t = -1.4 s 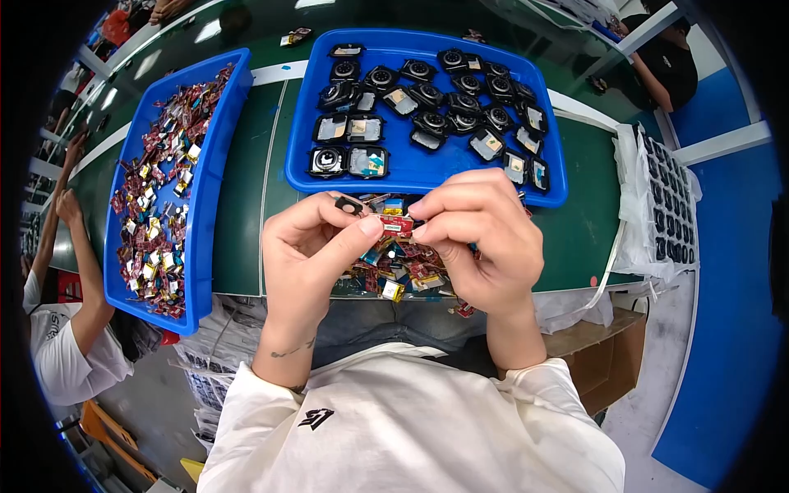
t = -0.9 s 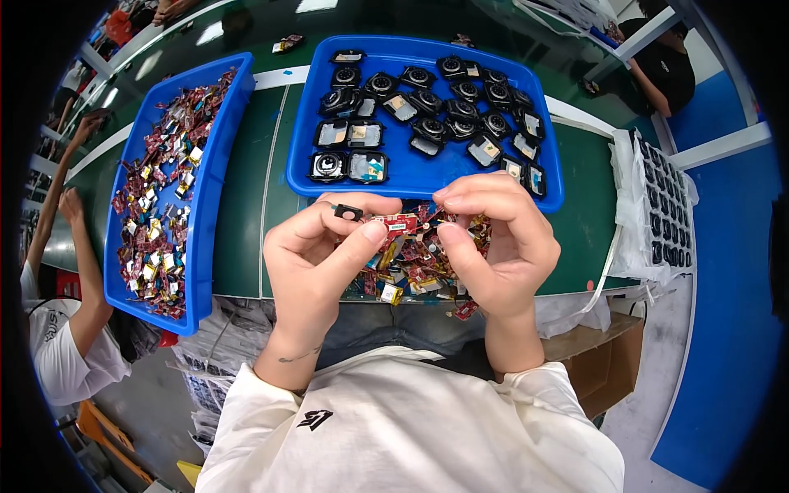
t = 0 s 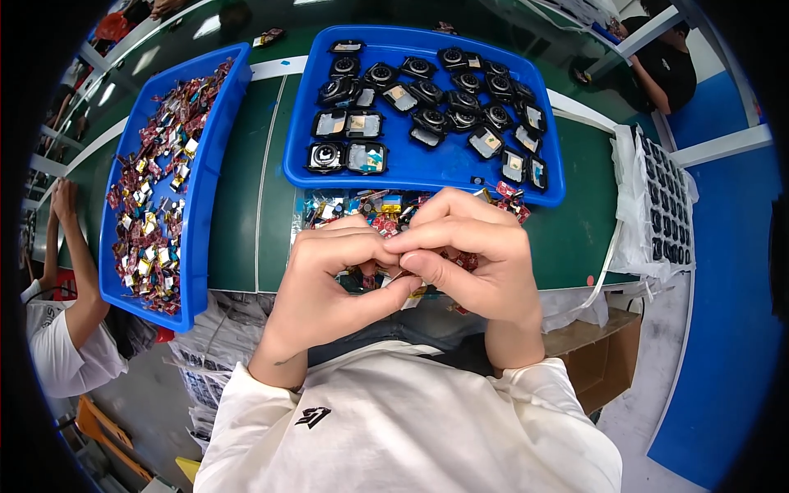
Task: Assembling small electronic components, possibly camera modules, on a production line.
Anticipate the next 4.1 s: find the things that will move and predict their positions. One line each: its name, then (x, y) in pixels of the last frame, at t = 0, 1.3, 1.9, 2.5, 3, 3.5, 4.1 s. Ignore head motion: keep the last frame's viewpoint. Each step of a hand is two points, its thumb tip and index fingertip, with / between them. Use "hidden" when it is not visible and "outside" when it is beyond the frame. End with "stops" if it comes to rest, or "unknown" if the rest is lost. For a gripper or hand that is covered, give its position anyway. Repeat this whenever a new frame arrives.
red circuit board with battery: (397, 271) (338, 224) (336, 222) (339, 209) (395, 228) (407, 244) (419, 246)
black watch casing: (366, 157) (366, 157) (370, 157) (472, 149) (435, 173) (429, 179) (422, 187)
left hand: (405, 281)/(403, 267) (341, 235)/(338, 226) (332, 227)/(334, 212) (332, 205)/(332, 192) (385, 228)/(386, 220) (396, 242)/(394, 238) (414, 246)/(410, 241)
right hand: (409, 261)/(400, 237) (431, 218)/(441, 209) (394, 149)/(401, 139) (486, 132)/(493, 128) (457, 166)/(456, 146) unknown

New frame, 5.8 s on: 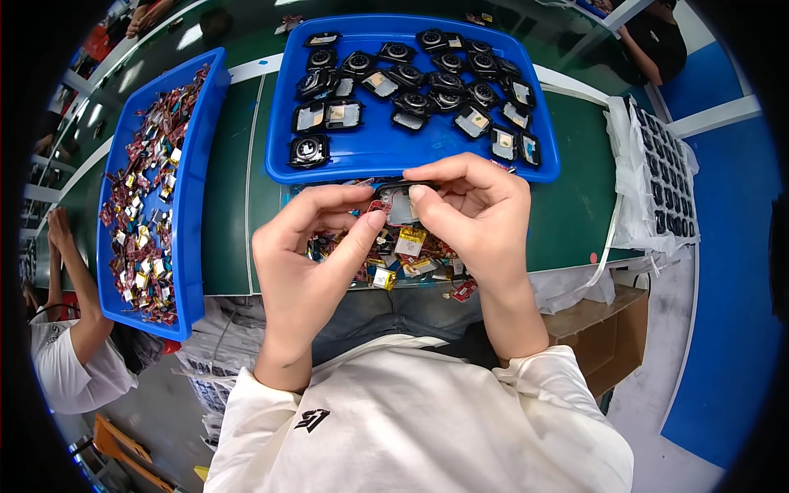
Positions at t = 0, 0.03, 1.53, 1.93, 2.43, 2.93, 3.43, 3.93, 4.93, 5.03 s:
red circuit board with battery: (380, 210) (380, 209) outside (564, 57) (541, 43) stops
black watch casing: (401, 201) (401, 201) outside (570, 59) (542, 44) stops
red circuit board with battery: hidden hidden hidden (328, 228) (328, 228) (325, 224) (369, 237) (379, 237) (366, 243) (365, 243)
left hand: (371, 211)/(357, 185) (372, 214)/(360, 190) (324, 221)/(313, 232) (275, 239)/(270, 246) (311, 265)/(297, 226) (307, 241)/(303, 226) (357, 236)/(353, 224) (365, 234)/(363, 224) (399, 250)/(394, 234) (399, 248)/(395, 233)
right hand: (417, 189)/(411, 168) (416, 190)/(411, 169) (507, 69)/(503, 52) (573, 59)/(579, 68) (560, 45)/(557, 46) (422, 232)/(421, 212) (391, 240)/(390, 223) (404, 237)/(405, 227) (416, 236)/(424, 227) (417, 249)/(430, 243)

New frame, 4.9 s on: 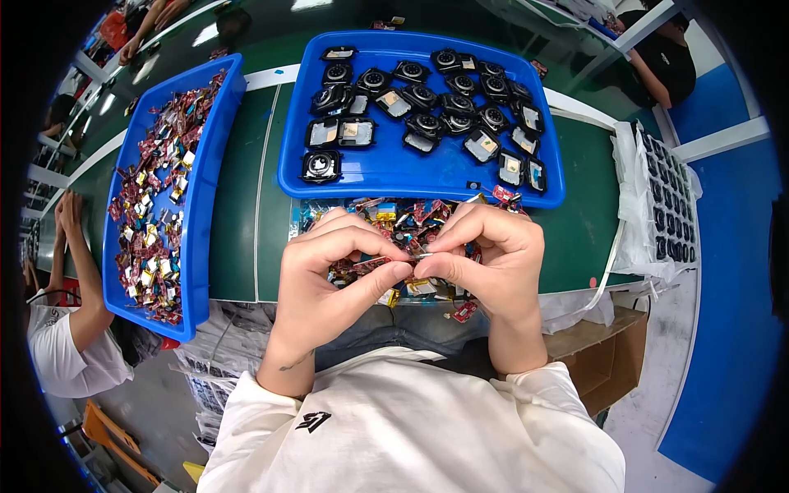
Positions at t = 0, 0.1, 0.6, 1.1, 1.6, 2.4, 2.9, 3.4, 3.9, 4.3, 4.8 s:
red circuit board with battery: (374, 261) (372, 261) (380, 258) (395, 269) (375, 258) (384, 256) (322, 244) (312, 216) (315, 212) (345, 255) (377, 248)
black watch casing: (339, 53) (339, 53) (339, 53) (339, 53) (339, 53) (339, 53) (339, 53) (340, 55) (388, 106) (381, 187) (410, 220)
left hand: (404, 270)/(401, 254) (404, 267)/(402, 253) (394, 263)/(387, 258) (401, 271)/(399, 263) (387, 263)/(380, 259) (381, 261)/(378, 256) (327, 248)/(327, 244) (309, 219)/(317, 222) (311, 215)/(316, 221) (338, 247)/(353, 243) (398, 251)/(399, 244)
right hand: (421, 257)/(429, 249) (422, 270)/(434, 266) (414, 269)/(420, 262) (425, 271)/(422, 270) (409, 263)/(406, 252) (414, 256)/(409, 255) (440, 222)/(435, 213) (337, 76)/(330, 54) (397, 122)/(384, 99) (399, 218)/(395, 195) (405, 231)/(411, 194)

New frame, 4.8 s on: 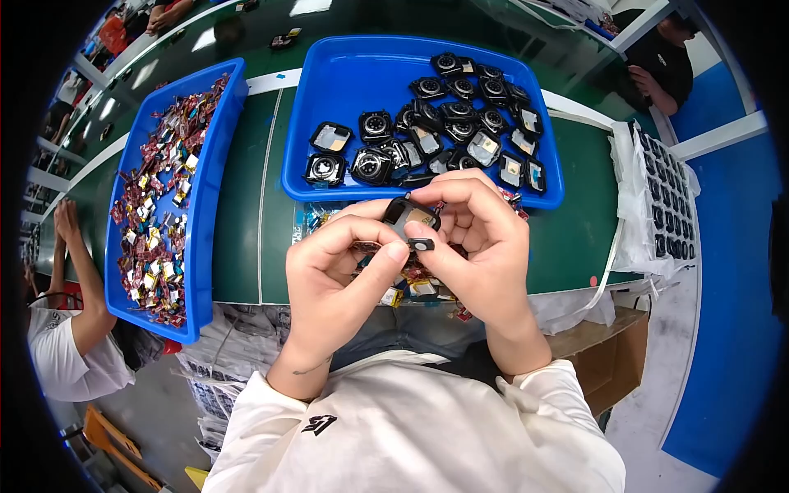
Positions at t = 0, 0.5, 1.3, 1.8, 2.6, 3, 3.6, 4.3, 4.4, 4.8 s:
red circuit board with battery: (381, 246) (382, 230) (394, 226) (410, 231) (429, 183) (545, 65) (528, 57) stops
black watch casing: (413, 219) (410, 213) (415, 207) (436, 225) (441, 185) (551, 66) (528, 58) stops
red circuit board with battery: hidden hidden hidden hidden hidden hidden (341, 245) (372, 246) (383, 238) (387, 250)
left hand: (401, 249)/(402, 243) (396, 227)/(391, 221) (402, 227)/(397, 217) (397, 252)/(388, 240) (377, 245)/(356, 249) (314, 224)/(313, 239) (307, 235)/(310, 219) (369, 248)/(362, 241) (371, 241)/(365, 232) (388, 264)/(379, 240)
right hand: (408, 230)/(413, 194) (421, 219)/(426, 172) (425, 220)/(430, 197) (428, 221)/(426, 199) (450, 200)/(443, 180) (560, 69)/(562, 74) (550, 95)/(550, 82) (390, 257)/(381, 214) (405, 244)/(403, 202) (419, 243)/(420, 229)

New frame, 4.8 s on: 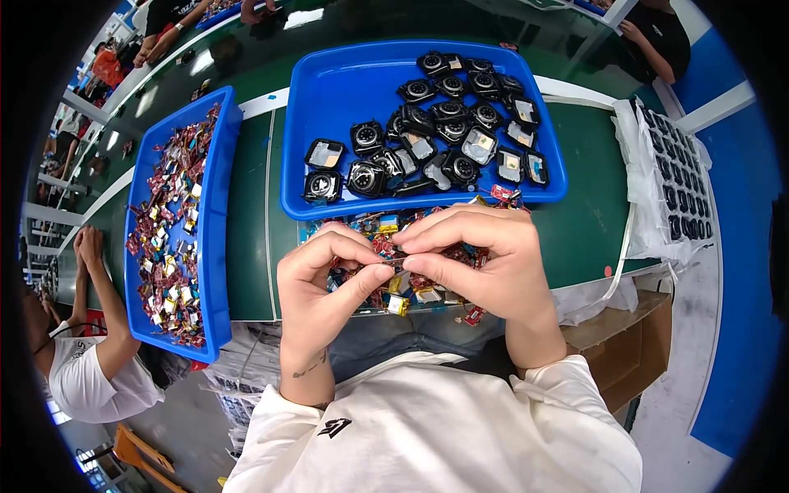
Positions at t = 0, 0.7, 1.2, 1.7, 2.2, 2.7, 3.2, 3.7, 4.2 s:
red circuit board with battery: (390, 260) (386, 284) (390, 269) (391, 292) (372, 266) (362, 247) (361, 251) (358, 254) (358, 260)
black watch casing: (413, 187) (413, 187) (413, 187) (413, 187) (413, 187) (413, 187) (401, 216) (403, 218) (409, 247)
left hand: (387, 276)/(376, 253) (396, 281)/(388, 272) (394, 272)/(385, 265) (396, 286)/(391, 276) (373, 261)/(365, 257) (355, 251)/(346, 247) (357, 256)/(350, 247) (356, 255)/(348, 247) (381, 260)/(375, 251)
right hand: (413, 254)/(412, 241) (412, 283)/(409, 274) (404, 272)/(409, 262) (405, 296)/(412, 284) (408, 280)/(423, 274) (409, 249)/(414, 187) (419, 226)/(446, 215) (419, 223)/(424, 185) (412, 255)/(394, 221)

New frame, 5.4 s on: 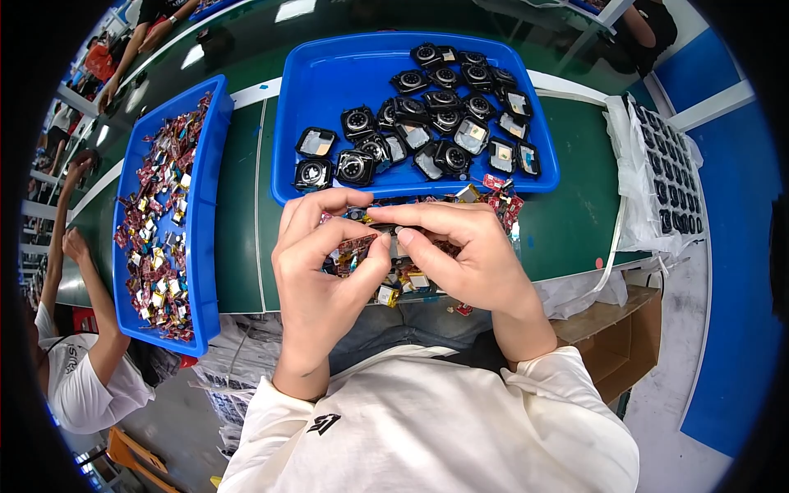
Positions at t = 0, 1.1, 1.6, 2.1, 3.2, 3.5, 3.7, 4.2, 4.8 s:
red circuit board with battery: (359, 243) (406, 238) (449, 174) (529, 51) (518, 25) stops
black watch casing: (397, 237) (426, 237) (449, 182) (534, 51) (518, 28) stops
left hand: (380, 243)/(376, 232) (391, 254)/(385, 238) (384, 249)/(363, 252) (298, 245)/(301, 260) unknown
right hand: (404, 237)/(381, 211) (416, 233)/(411, 213) (461, 166)/(453, 139) (533, 43)/(534, 42) unknown

